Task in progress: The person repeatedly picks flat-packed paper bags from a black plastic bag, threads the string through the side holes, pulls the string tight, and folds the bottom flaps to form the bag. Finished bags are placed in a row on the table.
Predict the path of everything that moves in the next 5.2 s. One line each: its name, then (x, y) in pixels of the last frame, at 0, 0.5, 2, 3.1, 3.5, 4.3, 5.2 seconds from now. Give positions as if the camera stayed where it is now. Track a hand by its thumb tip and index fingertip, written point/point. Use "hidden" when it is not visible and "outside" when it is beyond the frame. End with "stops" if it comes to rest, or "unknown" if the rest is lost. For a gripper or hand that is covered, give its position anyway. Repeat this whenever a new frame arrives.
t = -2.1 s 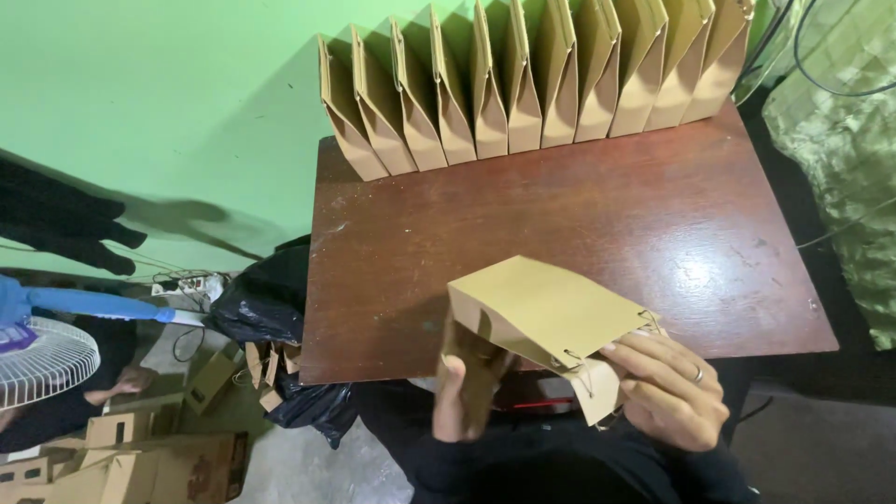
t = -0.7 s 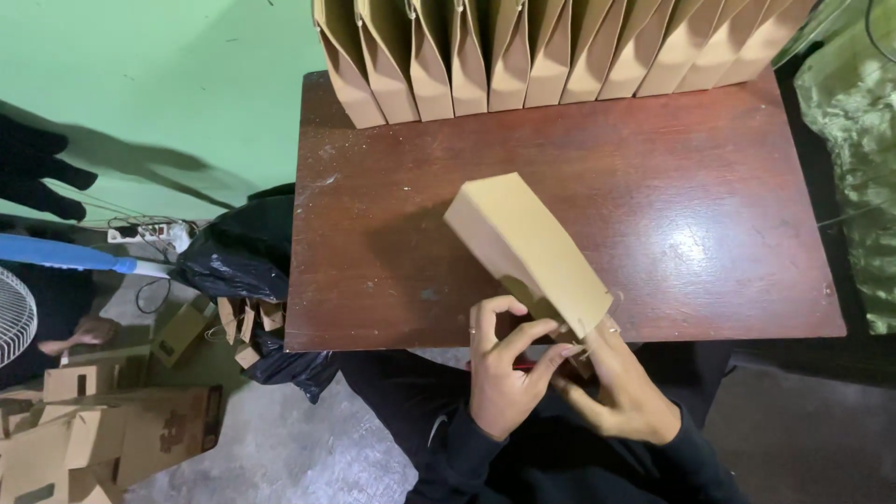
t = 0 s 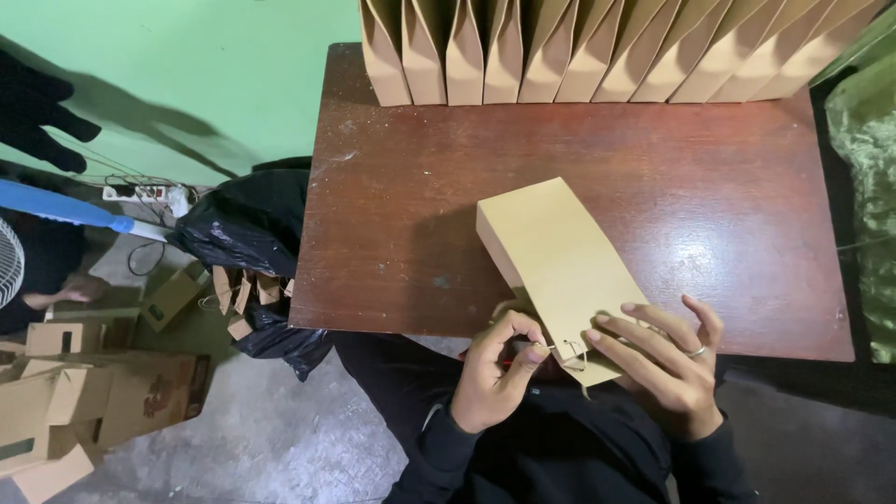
brown paper bag with window and string: (557, 273) (556, 266) (563, 281) (519, 331) (511, 319) (514, 334) (515, 324)
left hand: (543, 344)/(538, 347) (442, 330)/(455, 339) (614, 365)/(595, 326) (471, 338)/(492, 328) (466, 333)/(481, 323) (496, 367)/(488, 347) (497, 370)/(496, 361)
right hand: (592, 340)/(591, 331) (634, 319)/(617, 321) (613, 368)/(627, 321) (607, 344)/(598, 360) (728, 350)/(702, 369) (731, 369)/(774, 354) (601, 339)/(590, 284)

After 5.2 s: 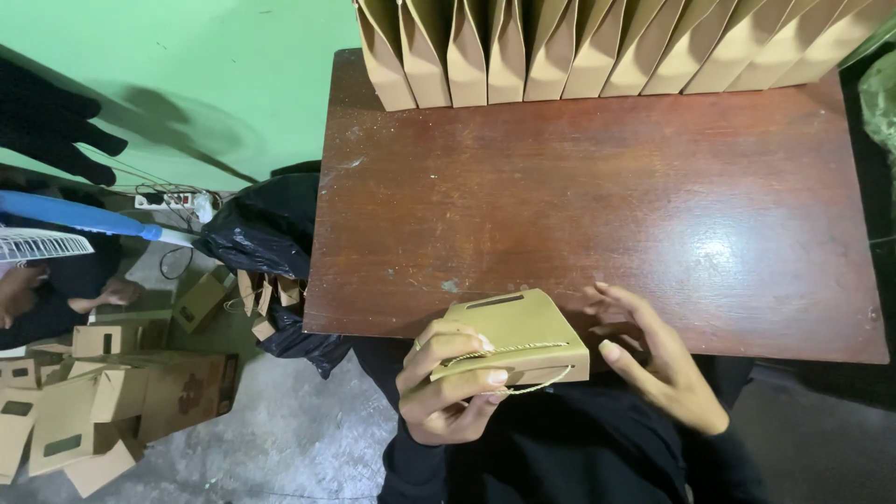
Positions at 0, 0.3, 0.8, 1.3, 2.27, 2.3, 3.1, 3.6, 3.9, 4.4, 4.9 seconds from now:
brown paper bag with window and string: (515, 336) (516, 337) (514, 334) (515, 334) (517, 330) (517, 330) (536, 328) (526, 320) (518, 318) (531, 324) (532, 328)
left hand: (498, 383)/(497, 374) (498, 379)/(496, 373) (496, 358)/(490, 366) (488, 358)/(476, 345) (487, 357)/(481, 344) (486, 358)/(480, 344) (515, 367)/(511, 367) (516, 384)/(483, 370) (491, 377)/(471, 371) (511, 387)/(488, 376) (497, 383)/(502, 385)
right hand: (610, 345)/(599, 288) (608, 363)/(596, 350) (797, 383)/(832, 334) (699, 367)/(701, 337) (717, 418)/(706, 400) (714, 417)/(704, 398) (836, 347)/(817, 344) (840, 319)/(806, 322) (787, 307)/(761, 334) (860, 354)/(845, 377) (626, 409)/(616, 416)

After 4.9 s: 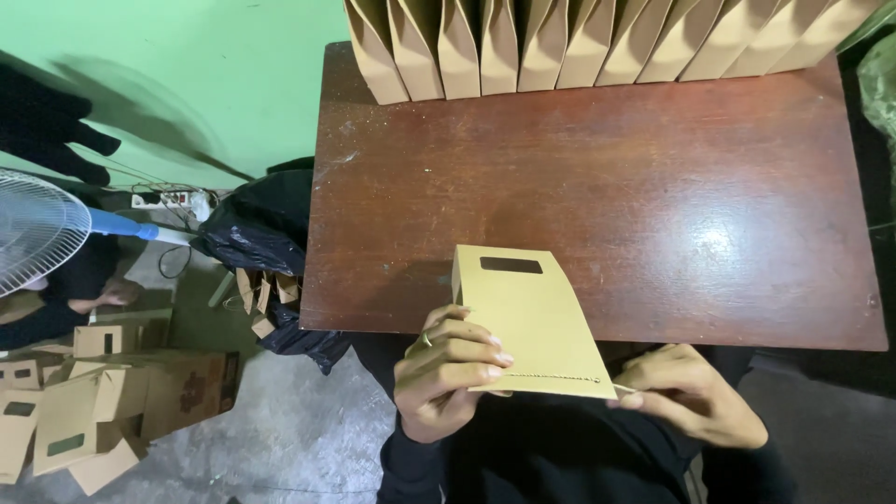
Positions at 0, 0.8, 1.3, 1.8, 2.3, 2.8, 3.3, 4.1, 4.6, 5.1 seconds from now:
brown paper bag with window and string: (525, 319) (581, 239) (519, 268) (517, 271) (526, 271) (528, 281) (530, 285) (546, 275) (534, 264) (511, 263)
left hand: (489, 376)/(495, 378) (539, 398)/(569, 348) (538, 343)/(532, 381) (544, 343)/(573, 336) (566, 386)/(520, 330) (558, 382)/(544, 357) (546, 379)/(538, 365) (554, 368)/(544, 361) (553, 339)/(570, 368) (553, 331)/(562, 344)
right hand: (621, 399)/(612, 406) (571, 385)/(565, 396) (565, 364)/(568, 354) (605, 317)/(605, 317) (615, 309)/(617, 310) (619, 318)/(618, 318) (643, 297)/(644, 317) (656, 305)/(653, 311) (574, 362)/(581, 361) (569, 348)/(568, 338)

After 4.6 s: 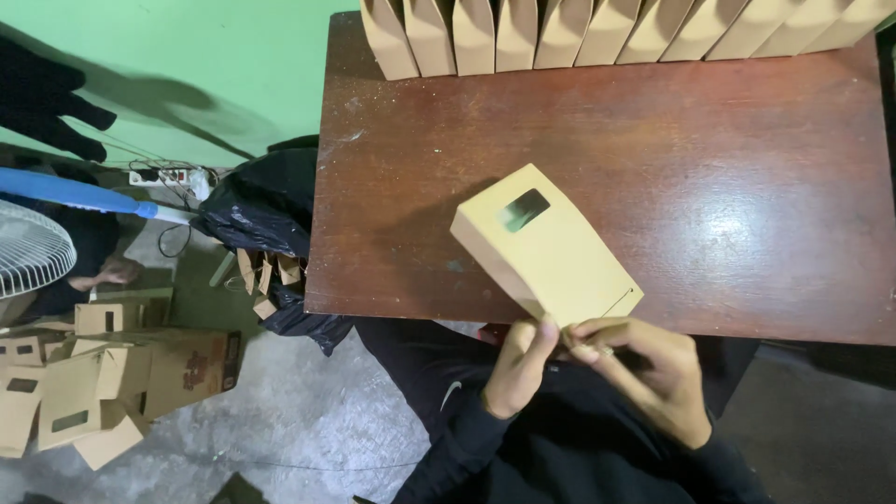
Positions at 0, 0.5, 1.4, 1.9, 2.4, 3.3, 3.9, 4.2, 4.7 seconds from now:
brown paper bag with window and string: (543, 252) (520, 250) (508, 241) (510, 240) (508, 240) (505, 239) (527, 269) (549, 285) (459, 206)
left hand: (562, 329)/(576, 358) (560, 321)/(569, 335) (542, 314)/(547, 316) (549, 299)/(545, 313) (554, 303)/(546, 312) (558, 329)/(555, 313) (522, 352)/(501, 316) (567, 365)/(460, 270) (515, 265)/(457, 235)
right hand: (583, 354)/(590, 353) (577, 338)/(576, 328) (572, 310)/(565, 302) (578, 309)/(575, 305) (581, 319)/(570, 306) (586, 315)/(571, 271) (593, 310)/(595, 288) (588, 330)/(617, 327) (521, 310)/(516, 269)

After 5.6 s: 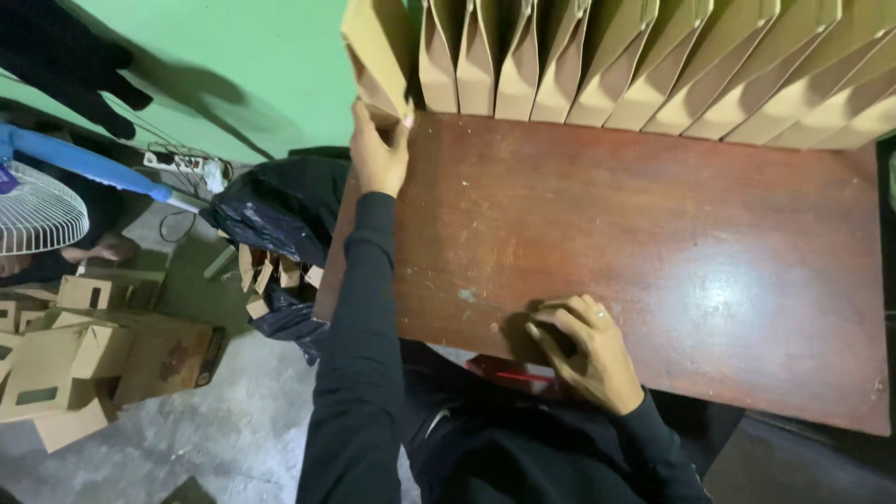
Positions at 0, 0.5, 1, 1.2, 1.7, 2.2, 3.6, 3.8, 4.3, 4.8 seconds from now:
brown paper bag with window and string: (379, 56) (394, 43) (395, 26) stops
brown paper bag with window and string: hidden hidden hidden hidden (316, 275) (317, 281) (473, 294) (528, 304) (565, 336) (568, 322)
left hand: (403, 118)/(367, 101) (419, 106)/(389, 72) (368, 168)/(352, 132) (312, 252)/(315, 247) (305, 324)/(302, 325) (331, 278)/(305, 285) (512, 350)/(513, 335) (578, 358)/(590, 358) (639, 430)/(635, 431) (637, 432)/(642, 436)
right hand: (533, 327)/(530, 314) (527, 322)/(526, 316) (511, 322)/(511, 302) (444, 353)/(446, 290) (391, 333)/(386, 270) (398, 305)/(390, 271) (590, 327)/(573, 319) (599, 392)/(599, 392) (639, 407)/(638, 386) (644, 369)/(645, 371)

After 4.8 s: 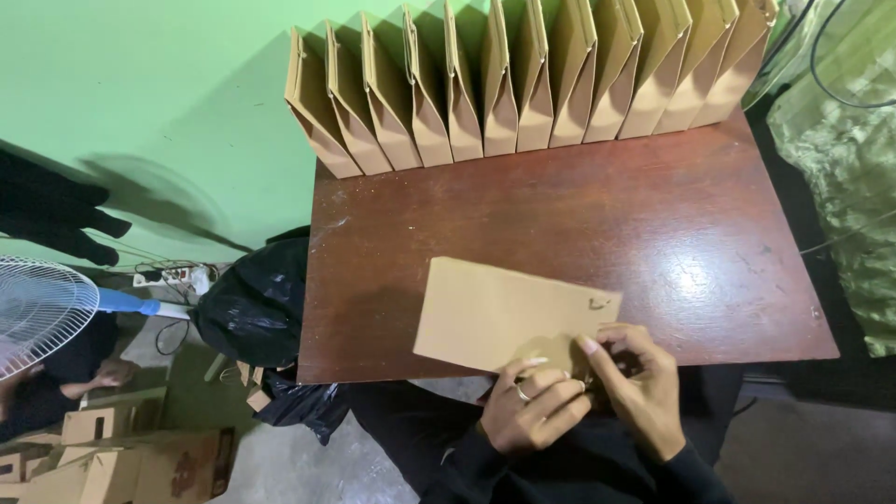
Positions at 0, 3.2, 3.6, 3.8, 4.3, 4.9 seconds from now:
brown paper bag with window and string: (511, 319) (496, 357) (439, 343) (460, 353) (489, 364) (488, 356)
left hand: (580, 395)/(589, 399) (464, 392)/(480, 367) (403, 371)/(427, 331) (413, 370)/(438, 332) (433, 368)/(461, 331) (423, 362)/(458, 326)
right hand: (587, 344)/(589, 346) outside/(529, 496) (538, 404)/(527, 397) (568, 371)/(552, 363) (558, 412)/(550, 403) (583, 371)/(594, 377)

